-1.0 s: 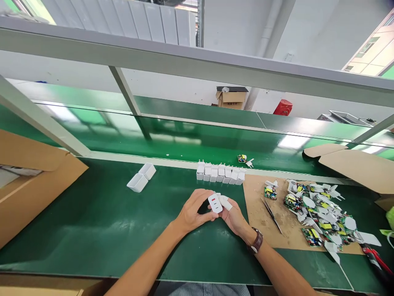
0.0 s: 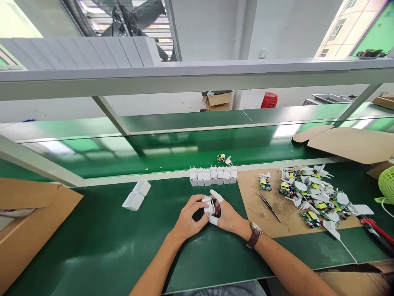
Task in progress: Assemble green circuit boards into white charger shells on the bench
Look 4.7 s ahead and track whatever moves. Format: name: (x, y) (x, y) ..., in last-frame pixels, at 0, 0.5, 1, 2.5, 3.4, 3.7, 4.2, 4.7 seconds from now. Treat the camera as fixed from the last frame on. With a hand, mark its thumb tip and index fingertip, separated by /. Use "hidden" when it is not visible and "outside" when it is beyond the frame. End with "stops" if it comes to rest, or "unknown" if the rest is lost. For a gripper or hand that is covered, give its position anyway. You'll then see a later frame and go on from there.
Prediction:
white charger with plug cap: (209, 206) (209, 205) (181, 183) (186, 178) stops
white charger shell: (134, 201) (134, 201) (134, 201) (134, 201) (153, 201) (189, 200) (196, 196) (190, 196)
green circuit board with white plug: (222, 159) (222, 159) (222, 159) (188, 183) (206, 215) (206, 229) (213, 214) (217, 204)
left hand: (207, 211)/(209, 207) (211, 215)/(214, 208) (184, 187)/(179, 182) (186, 169)/(182, 167) (153, 204)/(142, 192) (191, 206)/(192, 189) (202, 204)/(198, 187) (188, 201)/(198, 192)
right hand: (208, 217)/(210, 191) (208, 219)/(209, 190) (210, 218)/(207, 194) (214, 207)/(211, 194) (209, 217)/(204, 205) (209, 227)/(204, 211) (217, 219)/(205, 203) (227, 209)/(215, 192)

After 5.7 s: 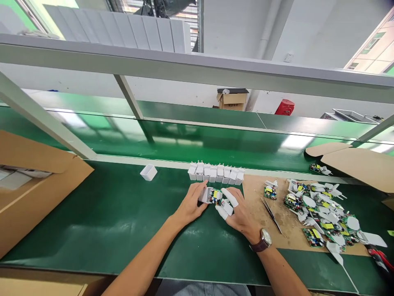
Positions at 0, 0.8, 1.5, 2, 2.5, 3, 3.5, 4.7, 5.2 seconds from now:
left hand: (206, 201)/(207, 181) (207, 201)/(210, 184) (208, 201)/(210, 184) (208, 201)/(210, 184) (207, 200)/(210, 184) (208, 200)/(210, 184) (208, 200)/(212, 187) (211, 204)/(208, 181) (210, 204)/(199, 176)
right hand: (221, 205)/(222, 188) (221, 207)/(221, 190) (220, 206)/(221, 189) (220, 206)/(222, 190) (221, 206)/(223, 190) (221, 206)/(223, 191) (221, 205)/(223, 190) (217, 207)/(211, 198) (217, 207)/(210, 199)

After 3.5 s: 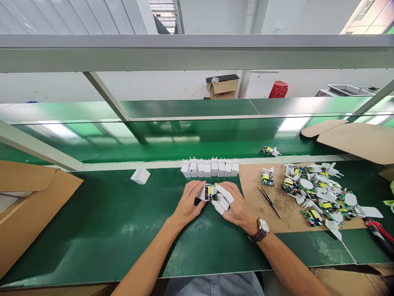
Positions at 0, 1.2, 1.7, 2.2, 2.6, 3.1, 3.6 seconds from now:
left hand: (204, 196)/(206, 182) (207, 199)/(201, 177) (206, 200)/(192, 173) (207, 199)/(192, 173) (205, 196)/(193, 172) (209, 203)/(195, 174) (212, 205)/(207, 185)
right hand: (217, 200)/(216, 185) (213, 202)/(206, 194) (214, 202)/(206, 195) (213, 202)/(204, 195) (212, 201)/(206, 192) (211, 200)/(206, 192) (214, 193)/(207, 195)

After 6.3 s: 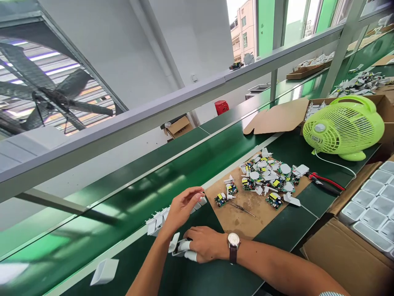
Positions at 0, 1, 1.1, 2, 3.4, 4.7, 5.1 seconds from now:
white charger shell: (180, 247) (179, 246) (178, 243) (174, 246) (183, 253) (182, 247) (171, 252)
metal tweezers: (242, 209) (242, 209) (242, 209) (242, 209) (211, 229) (201, 227) (203, 228)
left hand: (200, 194)/(202, 190) (190, 256)/(163, 232) (192, 257)/(164, 234) (182, 252)/(166, 237) (193, 257)/(189, 241) (188, 252)/(180, 232) (175, 250)/(179, 233)
right hand: (185, 258)/(184, 249) (182, 245)/(177, 240) (181, 240)/(180, 234) (178, 242)/(178, 236) (213, 225)/(204, 214) (189, 235)/(189, 234) (192, 236)/(190, 237)

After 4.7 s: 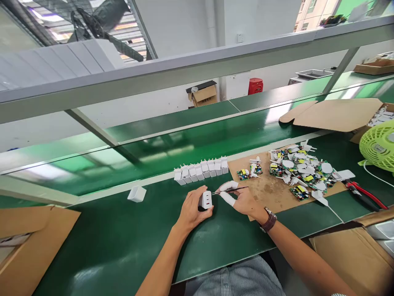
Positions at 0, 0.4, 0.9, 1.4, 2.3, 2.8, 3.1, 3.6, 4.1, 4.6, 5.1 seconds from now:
white charger shell: (206, 200) (197, 200) (204, 201) stops
metal tweezers: (231, 190) (230, 192) (228, 199) (224, 204) (221, 206) (217, 198) (221, 195) (221, 203) (217, 206) (215, 206) (215, 204)
left hand: (209, 205)/(207, 188) (199, 200)/(207, 188) (210, 201)/(206, 185) (210, 201)/(205, 184) (210, 201)/(206, 186) (209, 201)/(204, 185) (210, 200)/(202, 183) (210, 200)/(201, 184) (208, 201)/(201, 184) (209, 203)/(204, 187) (210, 205)/(208, 189)
right hand: (220, 193)/(219, 192) (220, 195)/(218, 194) (218, 201)/(214, 200) (216, 202)/(212, 204) (215, 203)/(209, 204) (213, 198)/(212, 203) (214, 196)/(211, 199) (213, 202)/(209, 203) (211, 204)/(206, 206) (212, 204)/(208, 209) (215, 207)/(211, 211)

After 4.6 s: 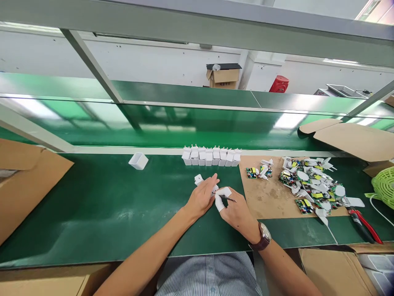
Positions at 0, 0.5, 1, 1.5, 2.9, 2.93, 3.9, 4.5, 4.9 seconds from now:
metal tweezers: (226, 198) (224, 196) (252, 198) (250, 198) (263, 191) (263, 192) (267, 190) stops
left hand: (215, 193)/(217, 176) (216, 195)/(220, 179) (212, 186)/(212, 173) (212, 187)/(210, 175) (214, 190)/(212, 178) (214, 190)/(211, 177) (200, 176)/(210, 178) (201, 177)/(207, 173) (217, 192)/(215, 176)
right hand: (220, 195)/(215, 199) (221, 198)/(216, 201) (244, 196)/(243, 190) (241, 196)/(238, 190) (261, 193)/(258, 188) (257, 192)/(254, 187) (217, 193)/(211, 188) (218, 186)/(214, 182) (224, 180)/(215, 182)

